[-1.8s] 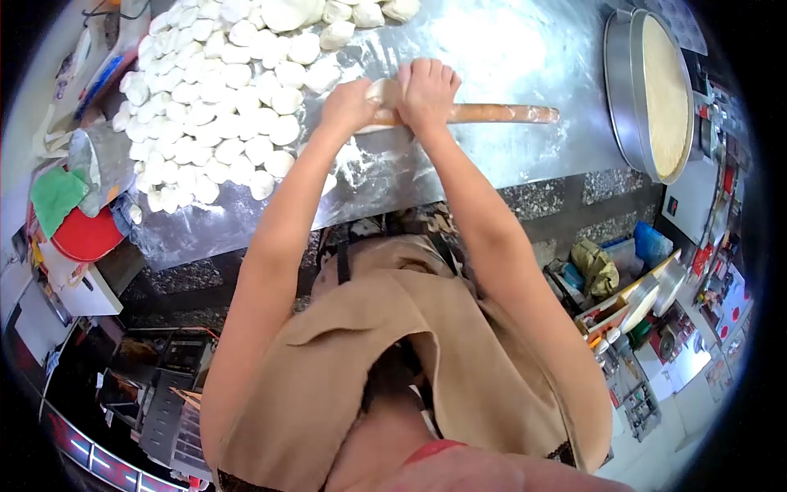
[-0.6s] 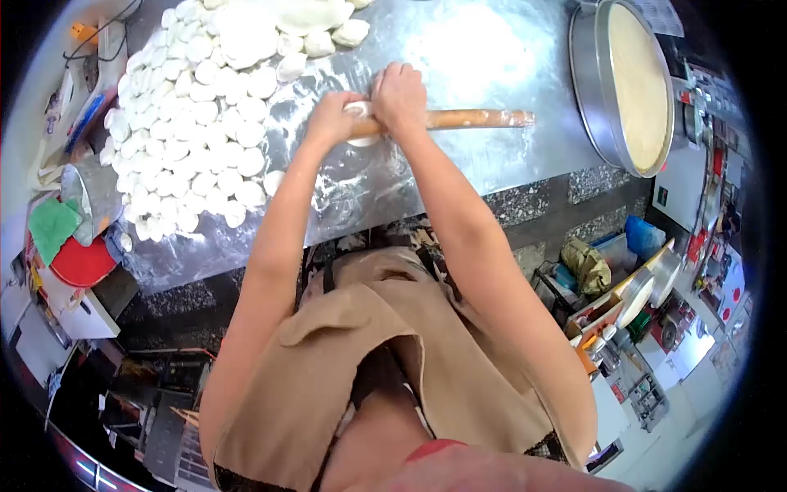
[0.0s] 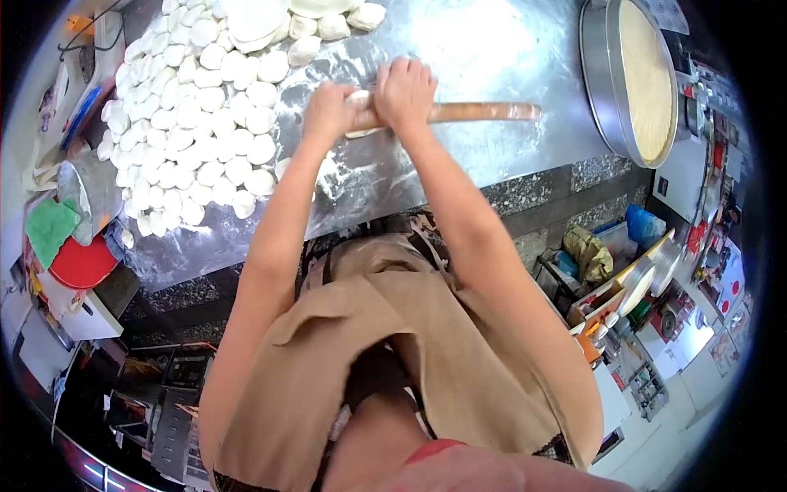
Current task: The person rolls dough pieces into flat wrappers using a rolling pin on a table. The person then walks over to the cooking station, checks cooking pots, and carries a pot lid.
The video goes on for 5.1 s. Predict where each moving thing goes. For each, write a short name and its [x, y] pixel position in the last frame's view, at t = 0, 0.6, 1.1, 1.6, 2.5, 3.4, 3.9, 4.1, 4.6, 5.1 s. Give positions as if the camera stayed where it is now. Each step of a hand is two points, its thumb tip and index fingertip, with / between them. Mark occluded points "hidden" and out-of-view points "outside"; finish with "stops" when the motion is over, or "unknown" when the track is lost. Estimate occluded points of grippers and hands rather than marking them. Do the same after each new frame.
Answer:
wooden rolling pin: [443, 112] [434, 118] [429, 125] [423, 129] [462, 126] [437, 141] [434, 121] [434, 122] [428, 141] [430, 115]
white dough piece: [362, 114] [358, 115] [345, 119] [333, 115] [449, 11] stops
white dough piece: [365, 16] [365, 16] [365, 16] [365, 16] [375, 70] [366, 126] [355, 114] [361, 117] [351, 130] [355, 110]
left hand: [357, 112]/[350, 103] [348, 113]/[341, 107] [325, 109]/[321, 103] [324, 117]/[315, 107] [392, 76]/[383, 43] [355, 119]/[350, 110] [345, 114]/[339, 102] [352, 122]/[345, 112] [333, 121]/[329, 117] [344, 112]/[334, 105]
right hand: [385, 86]/[395, 86] [378, 95]/[388, 93] [372, 98]/[385, 94] [365, 111]/[377, 106] [427, 124]/[435, 119] [386, 108]/[397, 108] [381, 108]/[394, 107] [378, 104]/[391, 104] [380, 118]/[390, 112] [379, 94]/[388, 94]

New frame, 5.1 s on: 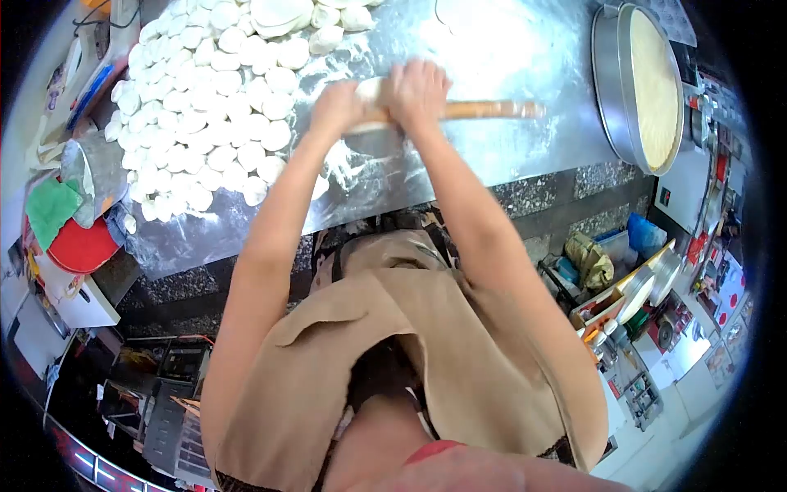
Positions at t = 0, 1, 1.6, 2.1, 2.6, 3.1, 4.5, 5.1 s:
wooden rolling pin: [448, 111] [462, 134] [479, 128] [456, 95] [447, 127] [444, 101] [435, 126] [456, 125]
white dough piece: [373, 102] [410, 41] outside outside outside outside outside hidden
white dough piece: [326, 39] [326, 39] [404, 107] [376, 94] [374, 103] [367, 97] [353, 100] [431, 2]
white dough piece: [357, 18] [357, 18] [357, 18] [357, 18] [357, 18] [357, 18] [357, 18] [358, 48]
left hand: [362, 103]/[352, 96] [366, 45]/[353, 32] [400, 94]/[398, 79] [373, 82]/[368, 77] [363, 102]/[359, 92] [359, 97]/[350, 94] [359, 85]/[346, 72] [376, 61]/[361, 38]
right hand: [398, 87]/[407, 87] [425, 135]/[433, 123] [428, 104]/[439, 102] [399, 60]/[413, 66] [396, 93]/[408, 96] [390, 76]/[403, 78] [392, 112]/[400, 108] [413, 124]/[422, 115]

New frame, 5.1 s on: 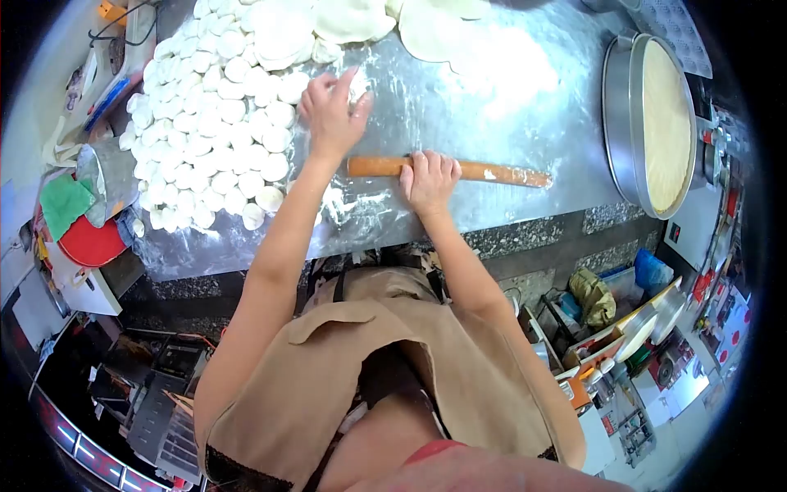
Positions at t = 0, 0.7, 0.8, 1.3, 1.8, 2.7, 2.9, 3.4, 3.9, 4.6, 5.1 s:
wooden rolling pin: [449, 169] [443, 151] [437, 143] [434, 155] [430, 160] [423, 137] [425, 172] [424, 141] [421, 186] [454, 174] [452, 175]
white dough piece: [354, 86] [371, 136] [361, 137] [368, 137] [358, 154] [357, 145] [358, 152] [354, 139] [343, 153] [394, 60] [394, 60]
white dough piece: hidden [275, 117] [275, 117] [275, 117] [275, 117] [275, 117] [275, 117] [275, 117] [275, 117] [331, 99] [381, 152]
left hand: [370, 101]/[356, 77] [369, 143]/[365, 135] [364, 136]/[357, 130] [365, 146]/[361, 142] [337, 145]/[335, 142] [343, 136]/[338, 131] [341, 151]/[335, 147] [335, 132]/[332, 130] [321, 141]/[317, 135] [341, 116]/[328, 86] [378, 140]/[381, 129]
right hand: [405, 165]/[416, 157] [394, 120]/[405, 127] [391, 114]/[403, 121] [384, 123]/[399, 125] [373, 140]/[386, 134] [364, 119]/[377, 117] [368, 150]/[380, 149] [368, 112]/[382, 113] [369, 155]/[380, 156] [407, 165]/[416, 159] [393, 138]/[405, 138]

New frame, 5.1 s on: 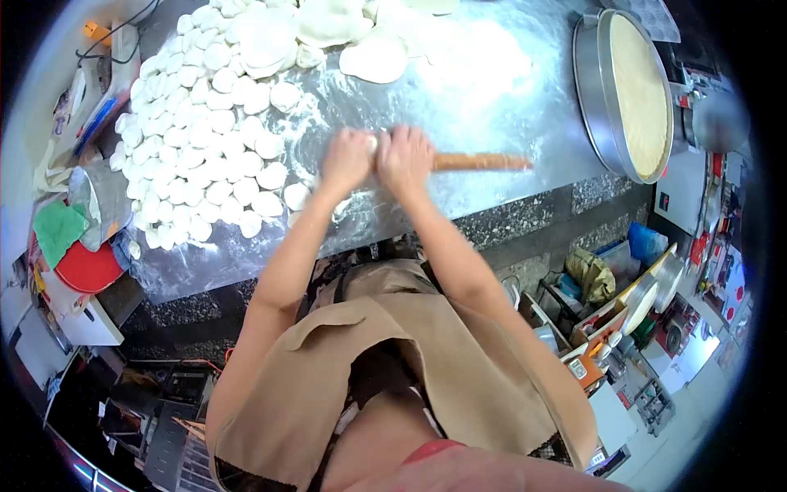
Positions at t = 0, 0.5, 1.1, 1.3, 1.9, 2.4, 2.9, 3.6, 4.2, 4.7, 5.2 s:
wooden rolling pin: [440, 161] [423, 143] [419, 140] [420, 164] [421, 169] [414, 136] [416, 156] [447, 165] [427, 169] [452, 176] [501, 163]
white dough piece: [370, 146] [339, 143] [345, 143] [353, 148] [344, 153] [340, 142] [336, 145] [321, 69] hidden hidden hidden
left hand: [366, 136]/[368, 126] [339, 140]/[333, 134] [339, 135]/[333, 132] [343, 150]/[336, 146] [326, 154]/[325, 150] [332, 138]/[324, 130] [330, 144]/[320, 128] [387, 132]/[381, 129] [136, 332]/[121, 340] [336, 192]/[335, 168] [291, 269]/[272, 234]
right hand: [381, 132]/[392, 131] [365, 119]/[378, 121] [364, 118]/[377, 123] [366, 142]/[380, 143] [366, 155]/[379, 154] [353, 106]/[367, 108] [362, 144]/[373, 138] [401, 163]/[409, 157] [397, 161]/[403, 160] [417, 160]/[425, 168] [504, 147]/[488, 150]

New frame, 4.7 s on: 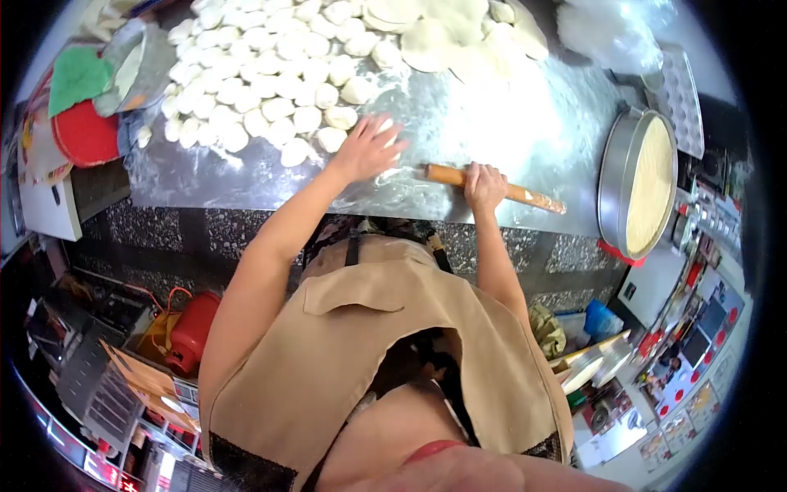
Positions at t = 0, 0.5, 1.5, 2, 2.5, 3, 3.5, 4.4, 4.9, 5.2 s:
wooden rolling pin: [497, 187] [546, 190] [481, 171] [473, 177] [485, 153] [472, 170] [476, 155] [471, 151] [454, 182] [458, 177]
white dough piece: hidden hidden [395, 81] [443, 120] [436, 125] [427, 134] [421, 121] [414, 129] [399, 131] [427, 130]
left hand: [394, 159]/[406, 137] [316, 216]/[314, 173] [400, 109]/[409, 86] [447, 135]/[452, 106] [440, 132]/[443, 120] [424, 136]/[417, 123] [416, 116]/[415, 108] [407, 113]/[406, 109] [389, 118]/[386, 108] [433, 125]/[426, 116]
right hand: [475, 162]/[476, 172] [555, 178]/[537, 177] [445, 156]/[456, 157] [452, 161]/[459, 165] [466, 113]/[469, 121] [452, 130]/[458, 134] [448, 124]/[455, 131] [448, 110]/[456, 113] [428, 146]/[437, 147] [429, 153]/[441, 152]

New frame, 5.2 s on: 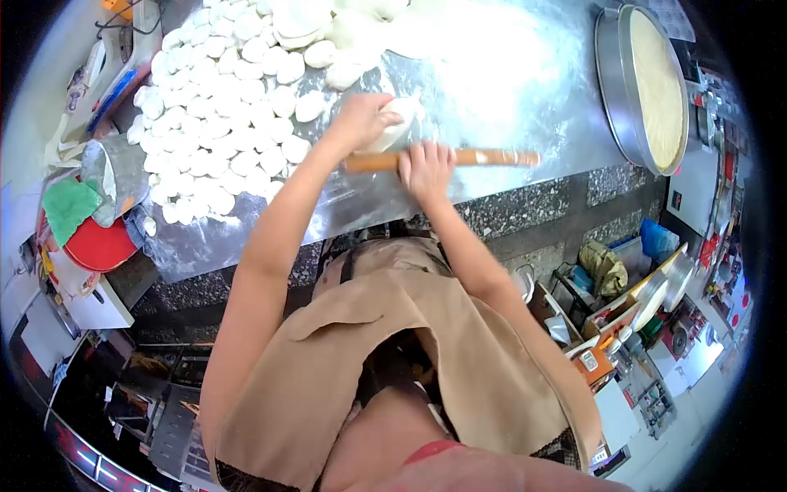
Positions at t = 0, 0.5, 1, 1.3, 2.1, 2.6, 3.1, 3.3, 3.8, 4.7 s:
wooden rolling pin: [441, 157] [467, 155] [471, 132] [462, 137] [445, 136] [449, 121] [443, 152] [444, 123] [458, 150] [454, 124]
white dough piece: [389, 123] [461, 61] stops
white dough piece: [343, 75] [408, 107] [407, 111] [395, 119] [372, 122] [380, 122] [367, 135] [372, 125] [404, 45] [404, 45]
white dough piece: [320, 54] [320, 54] [320, 54] [320, 54] [320, 54] [320, 54] [320, 54] [320, 54] [349, 79] [380, 113]
left hand: [391, 117]/[381, 110] [410, 109]/[410, 88] [400, 115]/[400, 101] [390, 123]/[387, 114] [366, 112]/[359, 106] [365, 116]/[364, 108] [344, 129]/[345, 120] [370, 121]/[362, 112] [359, 88]/[342, 71] [376, 113]/[372, 108]
right hand: [402, 145]/[414, 139] [423, 149]/[432, 141] [431, 97]/[441, 102] [416, 97]/[428, 102] [399, 110]/[411, 112] [399, 97]/[411, 100] [393, 131]/[405, 130] [390, 91]/[402, 94] [430, 142]/[436, 140] [409, 100]/[420, 103]

